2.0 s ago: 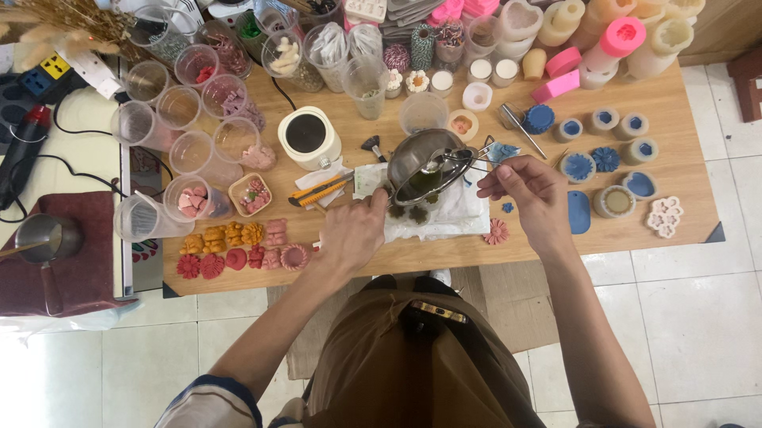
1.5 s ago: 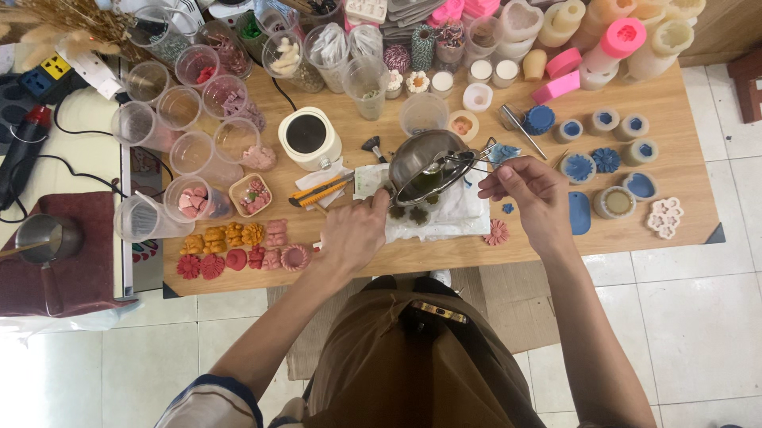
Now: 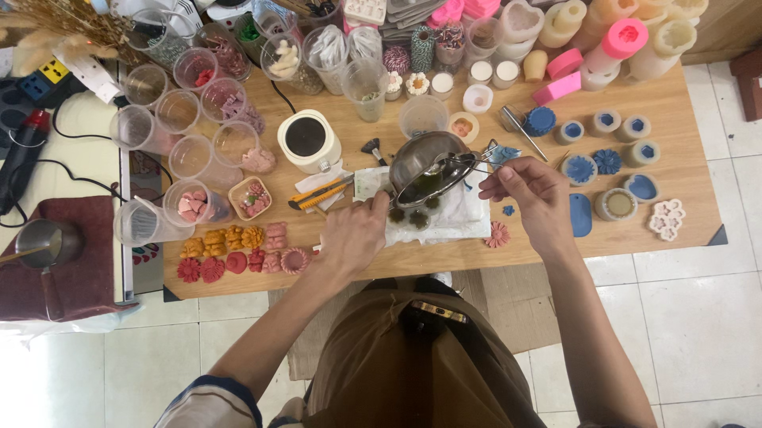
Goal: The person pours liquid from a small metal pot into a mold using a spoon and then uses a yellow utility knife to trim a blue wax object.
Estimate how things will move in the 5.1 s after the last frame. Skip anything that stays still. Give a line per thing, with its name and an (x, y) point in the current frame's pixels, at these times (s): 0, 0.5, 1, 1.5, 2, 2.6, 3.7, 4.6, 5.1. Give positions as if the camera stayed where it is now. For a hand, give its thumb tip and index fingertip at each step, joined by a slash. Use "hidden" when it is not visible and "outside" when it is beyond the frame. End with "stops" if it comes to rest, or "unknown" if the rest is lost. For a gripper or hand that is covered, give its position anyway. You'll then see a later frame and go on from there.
small steel melting pot: (429, 169) (428, 169) (428, 169) (381, 165) (328, 179) (144, 283) (182, 212) (151, 190) (148, 162)
thin metal spoon: (460, 165) (459, 165) (458, 162) (417, 152) (172, 186) stops
white tissue: (319, 183) (319, 183) (319, 183) (319, 183) (319, 183) (319, 183) (319, 183) (319, 183) (330, 204)
yellow utility knife: (321, 193) (321, 193) (321, 193) (321, 193) (321, 193) (321, 193) (321, 193) (314, 190) (270, 190)
left hand: (368, 223)/(374, 203) (368, 223)/(374, 204) (379, 211)/(374, 204) (357, 222)/(336, 222) (321, 239)/(304, 240) (195, 328)/(182, 347) (216, 266)/(200, 283) (184, 250)/(166, 265) (148, 224)/(145, 217)
right hand: (505, 170)/(496, 176) (504, 169)/(496, 175) (505, 169)/(497, 175) (461, 143)/(454, 151) (458, 129)/(447, 125) (310, 254)/(313, 246) (371, 223)/(370, 215) (306, 225)/(305, 206) (349, 221)/(354, 208)

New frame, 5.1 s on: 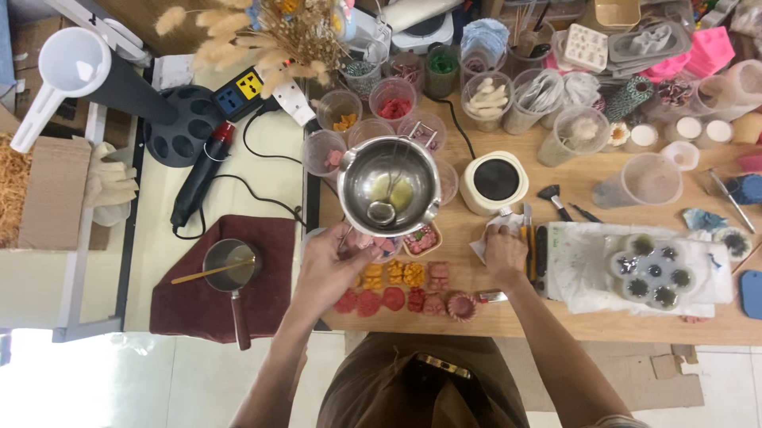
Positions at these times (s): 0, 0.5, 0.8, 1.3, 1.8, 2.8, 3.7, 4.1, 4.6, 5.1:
small steel melting pot: (388, 187) (425, 187) (431, 184) (451, 189) (450, 172) (500, 164) (510, 173) stops
white tissue: (497, 233) (494, 192) (477, 216) (488, 228) (460, 248) (511, 308) (503, 271) (489, 279) (495, 267) (483, 245)
left hand: (376, 249)/(368, 240) (408, 253)/(392, 254) (423, 251)/(411, 242) (445, 251)/(429, 248) (437, 247)/(436, 241) (493, 206)/(474, 207) (490, 221)/(472, 188) (484, 271)/(488, 264) (487, 264)/(490, 260) (508, 280)/(491, 253)
right hand: (489, 246)/(494, 233) (500, 198)/(501, 179) (487, 204)/(483, 188) (501, 213)/(498, 206) (466, 236)/(463, 227) (517, 296)/(516, 299) (518, 271)/(508, 269) (506, 272)/(503, 268) (576, 325)/(567, 319) (761, 336)/(746, 326)

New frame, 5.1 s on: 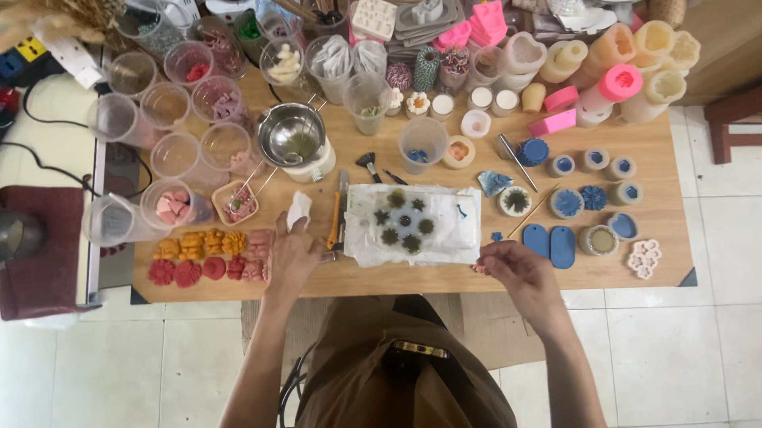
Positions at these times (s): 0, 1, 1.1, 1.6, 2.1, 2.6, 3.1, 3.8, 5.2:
yellow utility knife: (337, 214) (337, 214) (337, 214) (337, 214) (337, 214) (337, 214) (337, 214) (337, 214) (334, 256)
blue oval wax tag: (562, 246) (567, 245) (563, 248) (551, 257) (593, 267) (597, 268) (573, 249) (269, 281) (239, 203)
blue oval wax tag: (536, 243) (536, 243) (536, 243) (540, 247) (542, 241) (535, 253) (546, 257) stops
left hand: (318, 241)/(303, 218) (486, 238)/(488, 227) (494, 249)/(494, 237) (560, 272)/(538, 246) (539, 258)/(537, 222) (536, 248)/(523, 243) (546, 252)/(577, 248) (241, 300)/(270, 261) (210, 206)/(236, 178)
right hand: (486, 264)/(480, 257) (559, 259)/(584, 255) (555, 260)/(584, 253) (556, 262)/(559, 258) (605, 276)/(600, 271) (612, 276)/(605, 271) (602, 256)/(594, 235) (405, 237)/(398, 226) (325, 227)/(327, 227)

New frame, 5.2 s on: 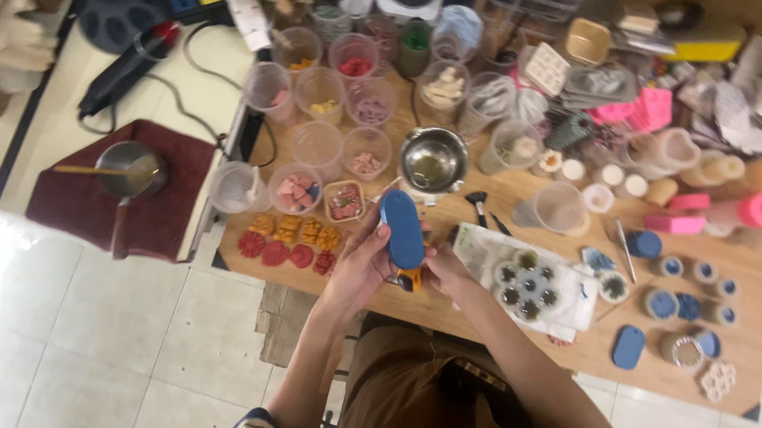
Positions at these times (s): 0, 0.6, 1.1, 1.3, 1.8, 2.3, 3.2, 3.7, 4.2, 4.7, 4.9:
yellow utility knife: (414, 276) (676, 296) (598, 262) (592, 252) (581, 242) (577, 234) stops
blue oval wax tag: (401, 228) (529, 214) (547, 203) (538, 200) stops
left hand: (382, 228)/(398, 197) (521, 196)/(525, 170) (536, 190)/(541, 180) (531, 183)/(538, 176) (524, 181)/(531, 179) (526, 178)/(536, 179) (528, 177)/(541, 181) (526, 177)/(538, 182) (528, 180)/(541, 189) stops
right hand: (420, 248)/(419, 246) (655, 317)/(664, 270) (595, 282)/(595, 245) (589, 271)/(589, 235) (582, 261)/(576, 226) (577, 252)/(574, 217) (572, 250)/(571, 217) (570, 257)/(567, 221) (573, 252)/(572, 219) (573, 257)/(570, 222) (570, 252)/(568, 220)

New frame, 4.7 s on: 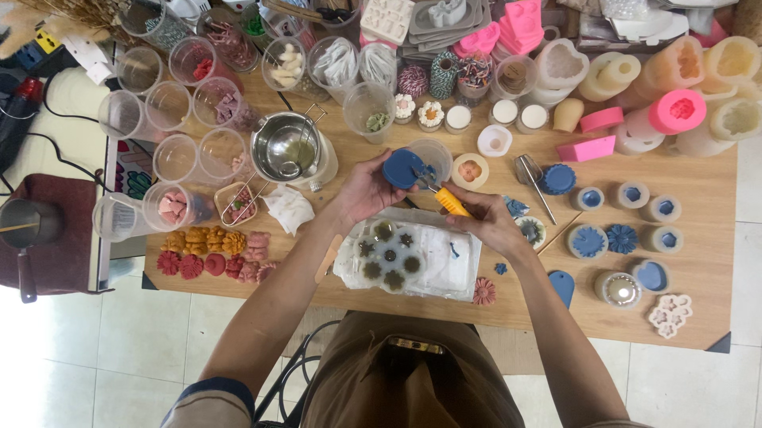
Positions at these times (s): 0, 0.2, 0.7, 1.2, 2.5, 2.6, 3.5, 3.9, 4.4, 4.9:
yellow utility knife: (448, 200) (452, 195) (454, 195) (453, 198) (451, 182) (446, 178) (424, 196) (427, 191) (425, 192) (435, 189)
left hand: (387, 149)/(409, 158) (387, 150)/(410, 157) (389, 150)/(412, 155) (387, 151)/(412, 155) (381, 158)/(402, 154) (382, 159)/(410, 151) (383, 165)/(405, 146) stops
right hand: (448, 222)/(444, 185) (451, 216)/(449, 181) (454, 216)/(450, 183) (454, 219)/(448, 184) (443, 200)/(453, 168) (438, 195)/(447, 165) (422, 215)/(429, 176) (422, 210)/(433, 173) (421, 211)/(430, 174) (429, 206)/(441, 174)

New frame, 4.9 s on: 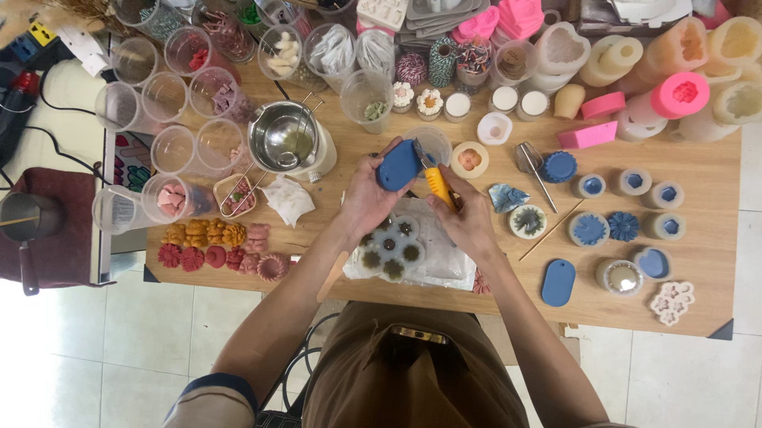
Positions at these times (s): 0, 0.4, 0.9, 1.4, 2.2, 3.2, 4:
yellow utility knife: (436, 182) (434, 180) (447, 196) (448, 193) (451, 187) (451, 187) (454, 182)
left hand: (380, 159)/(403, 141) (380, 158)/(401, 138) (374, 143)/(393, 132) (370, 139)/(394, 136) (374, 137)/(402, 139) (381, 138)/(408, 144) (385, 138)/(410, 150)
right hand: (430, 199)/(442, 166) (427, 196)/(440, 164) (442, 218)/(446, 176) (446, 216)/(447, 174) (449, 210)/(449, 170) (452, 210)/(450, 170) (454, 204)/(452, 164)

